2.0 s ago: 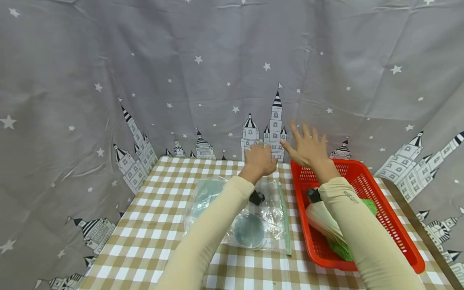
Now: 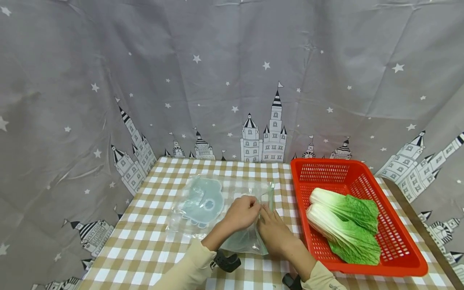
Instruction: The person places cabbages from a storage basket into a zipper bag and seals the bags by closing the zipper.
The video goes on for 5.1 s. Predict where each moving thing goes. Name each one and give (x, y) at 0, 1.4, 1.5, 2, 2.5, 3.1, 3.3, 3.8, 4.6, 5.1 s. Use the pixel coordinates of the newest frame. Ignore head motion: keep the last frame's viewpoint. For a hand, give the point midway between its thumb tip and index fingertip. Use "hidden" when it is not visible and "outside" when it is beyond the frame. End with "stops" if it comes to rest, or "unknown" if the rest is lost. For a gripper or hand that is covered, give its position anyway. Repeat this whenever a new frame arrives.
clear zipper bag with green seal: (220, 213) (224, 204) (224, 204) (222, 203) (222, 203) (222, 205) (223, 207) (208, 213) (208, 218) (215, 220)
green and white napa cabbage: (344, 234) (339, 231) (338, 231) (337, 230) (334, 213) (295, 209) (285, 207) (242, 208) (240, 210) (242, 216)
left hand: (247, 208) (241, 195) (240, 195) (239, 198) (237, 197) (238, 198) (241, 199) (244, 203) (244, 205) (236, 200)
right hand: (251, 227) (309, 212) (313, 219) (321, 228) (328, 220) (287, 212) (274, 209) (249, 207) (242, 216) (244, 218)

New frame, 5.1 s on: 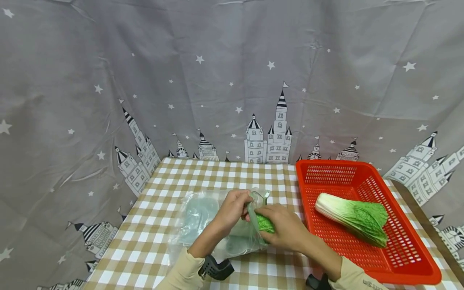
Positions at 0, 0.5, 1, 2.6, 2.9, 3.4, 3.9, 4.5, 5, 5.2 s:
clear zipper bag with green seal: (219, 223) (230, 221) (247, 188) (269, 199) stops
green and white napa cabbage: (246, 222) (255, 224) (248, 197) (256, 207) (257, 208) (258, 207) (258, 207) (257, 210) stops
green and white napa cabbage: (353, 216) (353, 216) (353, 216) (353, 217) (352, 216) (366, 202) (328, 178) (284, 191) (279, 195) (281, 192)
left hand: (240, 202) (239, 198) (212, 163) (273, 152) (279, 154) (278, 154) (277, 154) (277, 154) (275, 154) (271, 151)
right hand: (248, 221) (262, 202) (277, 171) (340, 211) (338, 216) (354, 197) (323, 178) (283, 189) (285, 188) (310, 180)

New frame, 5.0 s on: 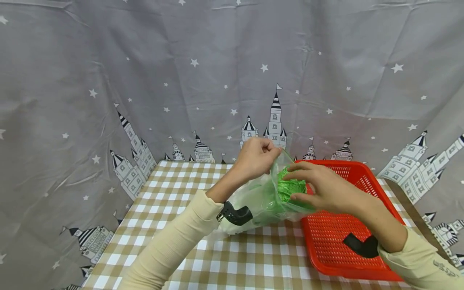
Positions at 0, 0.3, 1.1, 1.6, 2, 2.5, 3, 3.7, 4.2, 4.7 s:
clear zipper bag with green seal: (264, 201) (264, 200) (280, 180) (274, 195) (274, 195) (269, 195) (285, 187) (287, 203) (285, 204) (267, 195)
green and white napa cabbage: (272, 195) (273, 192) (282, 175) (274, 185) (273, 186) (264, 188) (289, 192) (289, 210) (286, 212) (273, 200)
left hand: (269, 155) (264, 152) (237, 145) (243, 154) (240, 150) (267, 136) (224, 144) (236, 157) (234, 158) (208, 154)
right hand: (279, 188) (303, 180) (315, 146) (286, 174) (265, 208) (278, 210) (331, 161) (239, 157) (239, 161) (278, 165)

